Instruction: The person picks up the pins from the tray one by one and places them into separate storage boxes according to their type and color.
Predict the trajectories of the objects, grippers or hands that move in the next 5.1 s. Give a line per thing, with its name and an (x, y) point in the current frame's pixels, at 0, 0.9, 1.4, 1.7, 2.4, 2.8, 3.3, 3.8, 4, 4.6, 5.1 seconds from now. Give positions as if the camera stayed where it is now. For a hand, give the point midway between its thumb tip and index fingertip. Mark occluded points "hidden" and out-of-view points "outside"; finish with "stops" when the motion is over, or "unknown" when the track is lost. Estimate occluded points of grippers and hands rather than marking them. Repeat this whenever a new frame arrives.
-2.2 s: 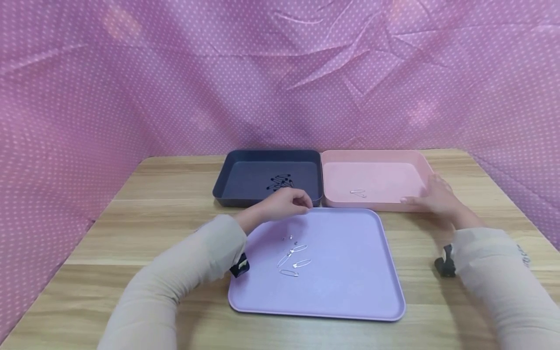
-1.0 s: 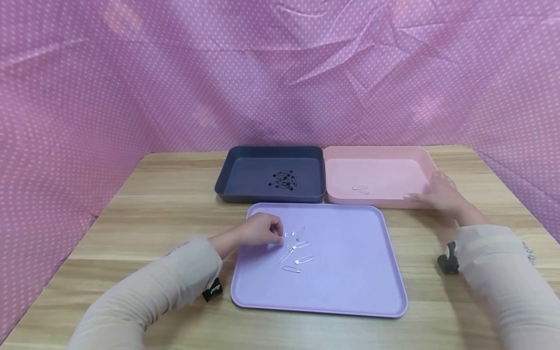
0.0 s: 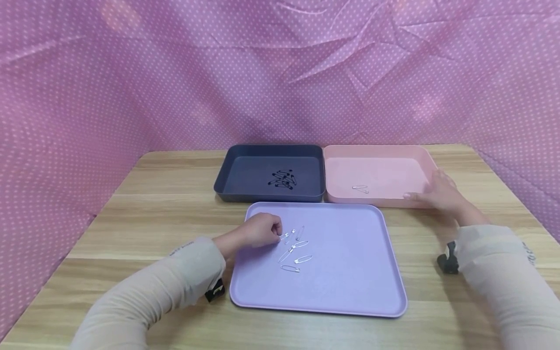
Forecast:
silver safety pin: (283, 237) (286, 223) (305, 201) (316, 196) (339, 178) (351, 177) (358, 177) (359, 176) (358, 179) (357, 185) (354, 184)
left hand: (275, 238) (276, 225) (296, 206) (307, 197) (331, 181) (343, 180) (351, 179) (350, 178) stops

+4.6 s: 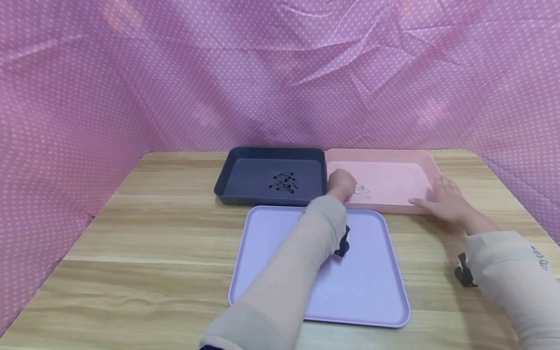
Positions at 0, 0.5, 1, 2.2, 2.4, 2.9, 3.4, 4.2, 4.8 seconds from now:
silver safety pin: (287, 260) (287, 260) (287, 260) (287, 260) (287, 260) (287, 260) (291, 257) (290, 258) (298, 215)
left hand: (348, 183) (349, 183) (344, 181) (299, 218) (294, 229) (283, 252) (281, 261) (279, 257) (289, 220)

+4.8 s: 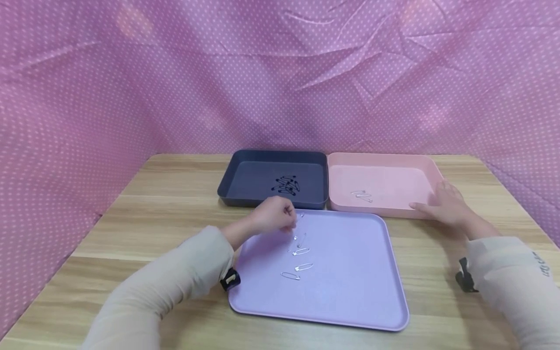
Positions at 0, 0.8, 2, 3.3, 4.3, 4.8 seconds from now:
silver safety pin: (298, 217) (337, 190) (364, 184) (362, 191) stops
left hand: (289, 221) (327, 191) (354, 183) (356, 180) (344, 181) (329, 191)

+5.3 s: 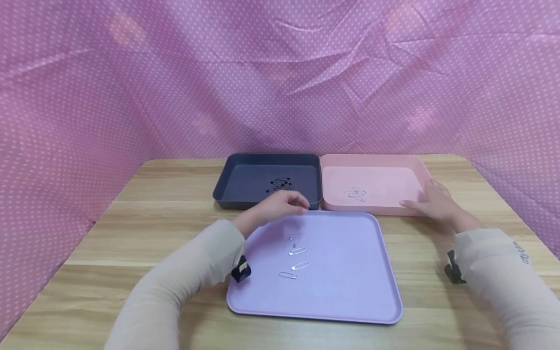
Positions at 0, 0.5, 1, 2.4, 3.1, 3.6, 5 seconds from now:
silver safety pin: (288, 241) (288, 241) (287, 241) (293, 235) (311, 205) (326, 193) (355, 181)
left hand: (303, 209) (288, 226) (283, 241) (280, 236) (300, 204) (317, 191) (346, 182)

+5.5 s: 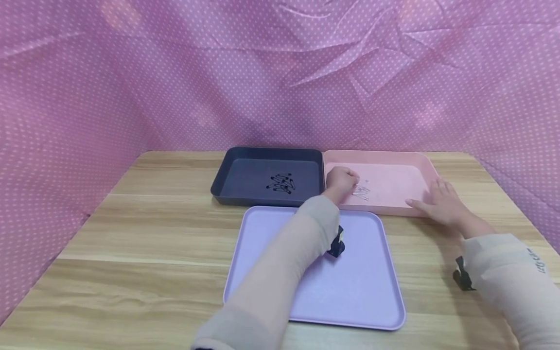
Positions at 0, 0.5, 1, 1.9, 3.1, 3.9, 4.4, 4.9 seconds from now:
left hand: (353, 179) (351, 181) (351, 176) (342, 176) (316, 202) (298, 235) (293, 247) (288, 256)

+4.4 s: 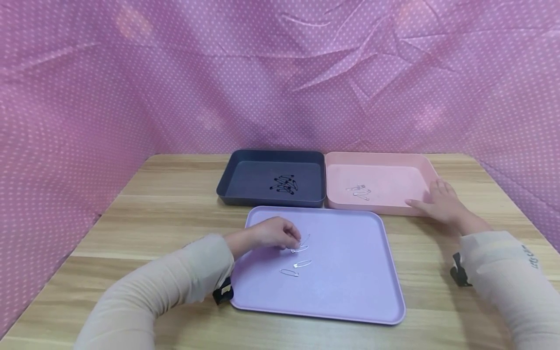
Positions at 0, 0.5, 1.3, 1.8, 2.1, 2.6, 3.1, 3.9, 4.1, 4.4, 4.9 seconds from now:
silver safety pin: (299, 249) (301, 250) (302, 249) (309, 228) (317, 216) (336, 202) (354, 188) (370, 185) (367, 189) stops
left hand: (296, 245) (291, 253) (288, 249) (298, 229) (308, 216) (325, 199) (345, 187) (361, 186) (359, 188) stops

